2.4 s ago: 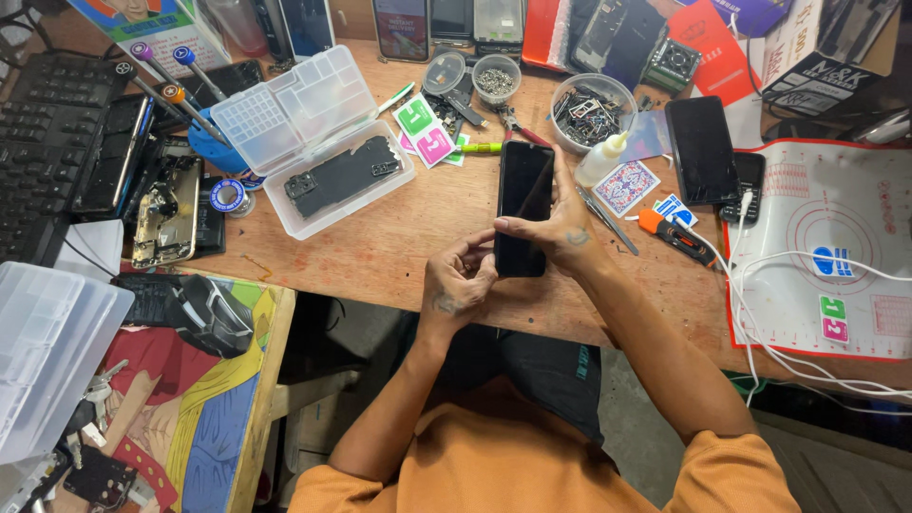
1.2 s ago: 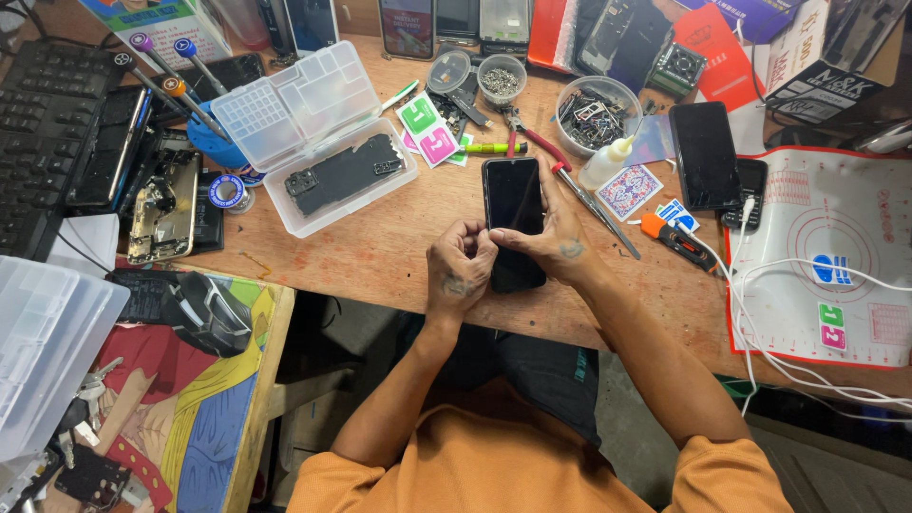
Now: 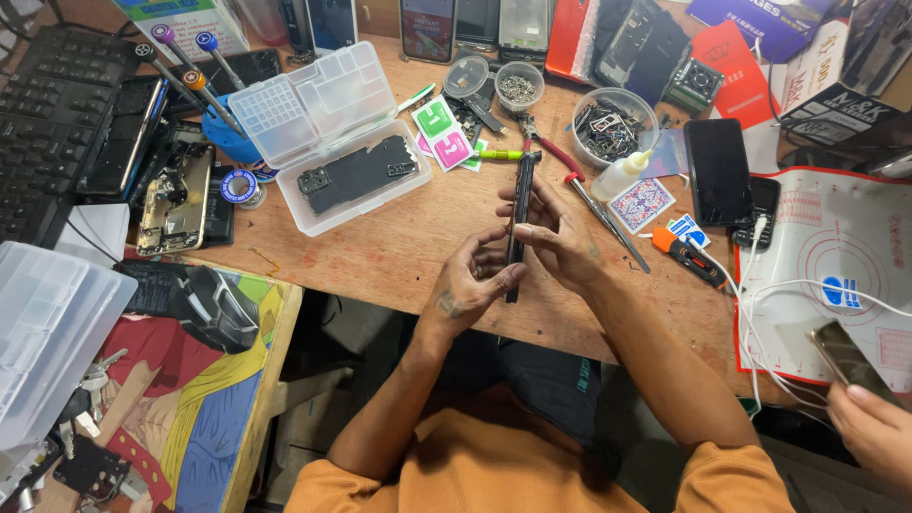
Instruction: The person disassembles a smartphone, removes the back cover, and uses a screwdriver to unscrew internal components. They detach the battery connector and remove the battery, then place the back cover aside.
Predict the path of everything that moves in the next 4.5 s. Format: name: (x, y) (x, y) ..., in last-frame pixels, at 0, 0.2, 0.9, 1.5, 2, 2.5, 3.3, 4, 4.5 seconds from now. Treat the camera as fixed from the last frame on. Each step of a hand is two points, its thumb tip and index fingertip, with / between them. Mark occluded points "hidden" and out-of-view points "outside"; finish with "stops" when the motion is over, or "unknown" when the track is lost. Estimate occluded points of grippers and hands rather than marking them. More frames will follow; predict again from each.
black smartphone body: (523, 228) (519, 226) (509, 232) (501, 238) (496, 244) stops
black hollow phone frame: (517, 228) (507, 226) (491, 223) (473, 224) (459, 232) stops
left hand: (522, 272)/(504, 233) (509, 268)/(491, 229) (505, 278)/(459, 235) (477, 261)/(466, 247) (469, 266)/(449, 246) (464, 262)/(451, 242) stops
right hand: (519, 232)/(516, 170) (520, 230)/(509, 178) (524, 232)/(507, 193) (519, 231)/(507, 200) (511, 243)/(507, 196) (505, 250)/(507, 211) (497, 224)/(489, 196) (489, 218)/(478, 200) (499, 223)/(482, 204)

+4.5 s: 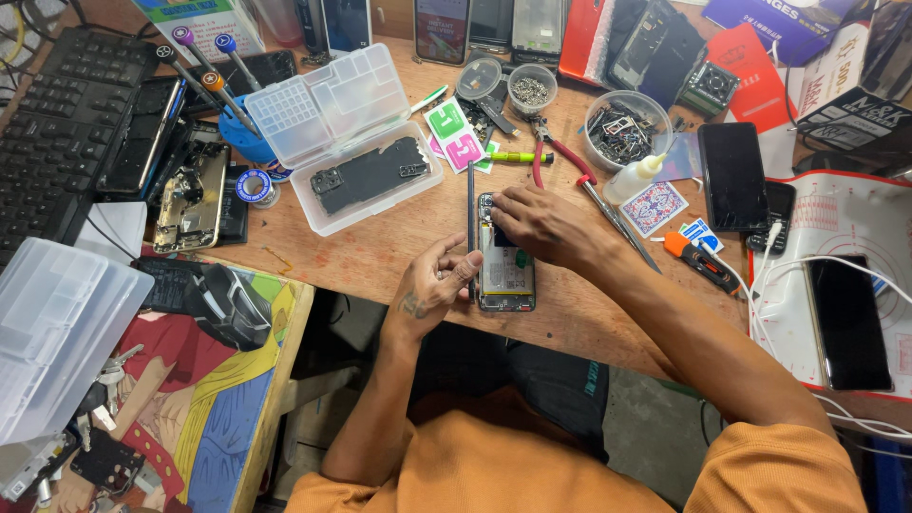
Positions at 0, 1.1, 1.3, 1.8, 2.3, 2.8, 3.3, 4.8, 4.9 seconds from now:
black hollow phone frame: (472, 234) (466, 237) (464, 236) (466, 244) (446, 238) (459, 241) (468, 246) stops
metal tweezers: (636, 245) (636, 245) (636, 245) (636, 245) (636, 245) hidden hidden (598, 233) (597, 234)
left hand: (479, 258)/(462, 237) (463, 263)/(465, 238) (447, 260)/(457, 239) (444, 251)/(447, 252) (425, 242)/(423, 248) (445, 254)/(427, 246) (511, 268)/(501, 246) (550, 300)/(557, 263) (548, 303)/(555, 265)
right hand: (513, 225)/(497, 206) (524, 228)/(519, 202) (522, 230)/(518, 201) (514, 246)/(515, 195) (511, 256)/(518, 198) (544, 215)/(542, 189) (607, 196)/(605, 192) (594, 239)/(584, 228) (595, 241)/(585, 228)

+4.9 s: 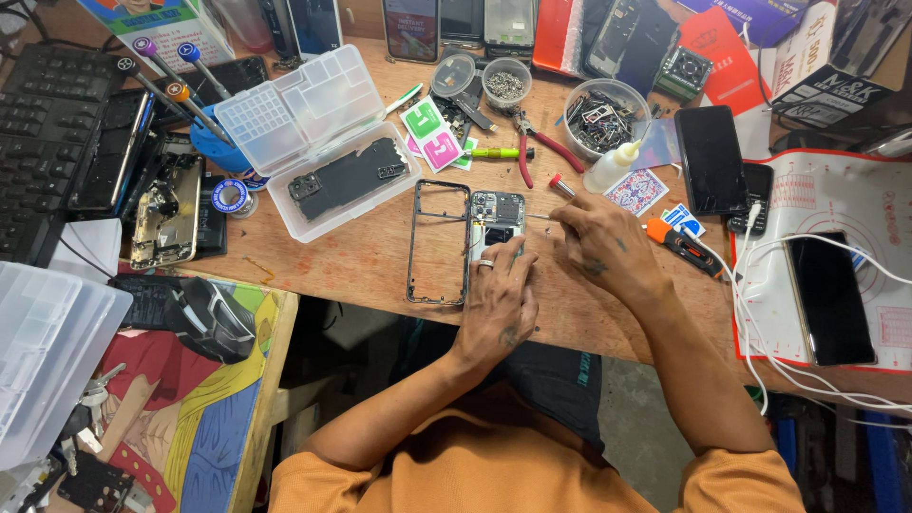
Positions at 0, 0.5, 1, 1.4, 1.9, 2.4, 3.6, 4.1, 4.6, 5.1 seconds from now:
left hand: (524, 294)/(529, 255) (526, 294)/(528, 255) (525, 294)/(529, 256) (524, 294)/(529, 258) (521, 293)/(528, 260) (532, 283)/(532, 256) (525, 274)/(532, 255) (529, 279)/(530, 269) (529, 280)/(529, 273) (539, 292)/(539, 287)
right hand: (568, 228)/(557, 216) (561, 233)/(554, 214) (555, 226)/(556, 218) (550, 225)/(555, 220) (548, 224)/(555, 221) (541, 222)/(541, 216) stops

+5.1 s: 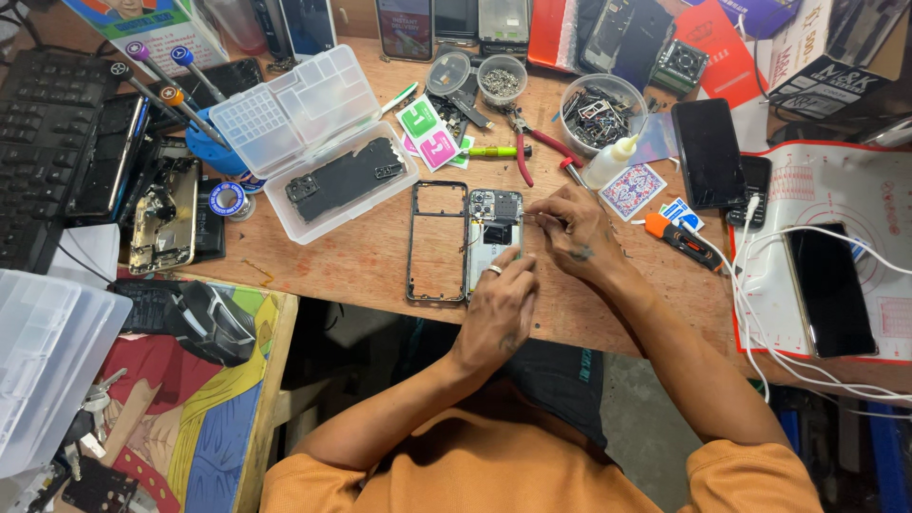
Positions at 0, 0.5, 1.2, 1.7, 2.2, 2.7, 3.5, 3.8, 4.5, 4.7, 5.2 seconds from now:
metal tweezers: (553, 217) (553, 220) (595, 228) (595, 228) (565, 217) (555, 218) (550, 227) stops
left hand: (534, 289)/(535, 284) (532, 300)/(529, 294) (510, 297)/(495, 262) (510, 299)/(494, 261) (511, 298)/(497, 263) (521, 283)/(512, 251) stops
right hand: (540, 217)/(531, 209) (542, 221)/(534, 212) (534, 245)/(530, 231) (519, 242)/(519, 219) (547, 219)/(545, 204) (551, 222)/(547, 212) (539, 234)/(537, 222) stops

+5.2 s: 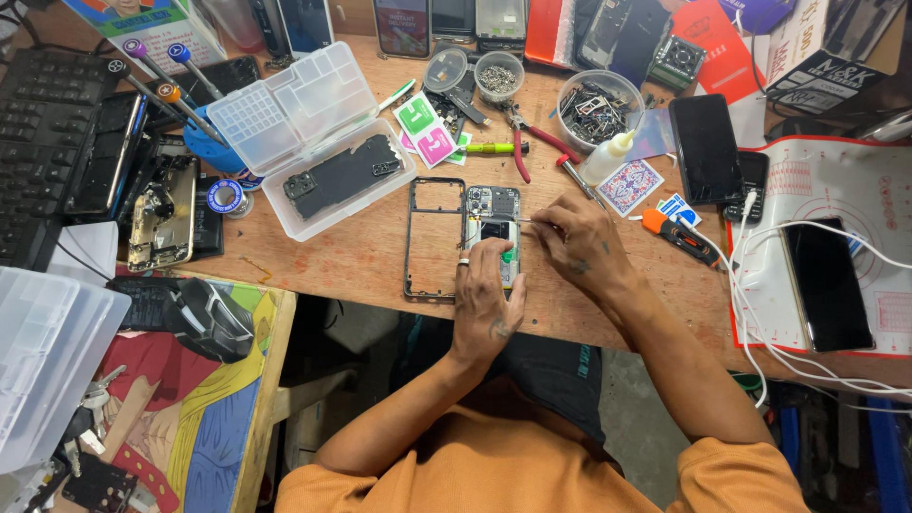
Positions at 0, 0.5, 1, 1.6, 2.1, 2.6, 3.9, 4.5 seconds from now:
metal tweezers: (550, 225) (547, 233) (547, 238) (575, 212) (592, 218) stops
left hand: (520, 277)/(508, 244) (519, 278)/(506, 245) (520, 278)/(509, 251) (523, 277)/(498, 248) (519, 296)/(511, 279) stops
right hand: (534, 226)/(536, 220) (531, 234)/(532, 230) (538, 243)/(532, 238) (554, 212)/(560, 200) (516, 233)/(518, 228) (519, 245)/(516, 237) (511, 240)/(513, 239) (517, 227)/(513, 238)

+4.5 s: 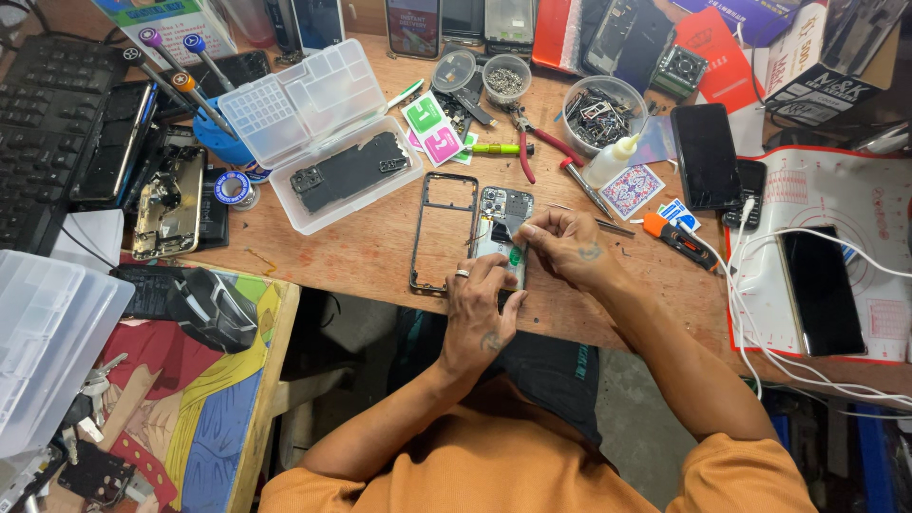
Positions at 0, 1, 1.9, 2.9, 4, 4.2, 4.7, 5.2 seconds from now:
left hand: (525, 294)/(514, 284) (517, 243)/(509, 257) (512, 241)/(505, 258) (519, 251)/(499, 251) (509, 253)/(500, 259) (509, 260)/(506, 248) (512, 303)/(518, 299) (511, 329)/(515, 324)
right hand: (525, 227)/(520, 238) (529, 230)/(524, 216) (519, 234)/(529, 227) stops

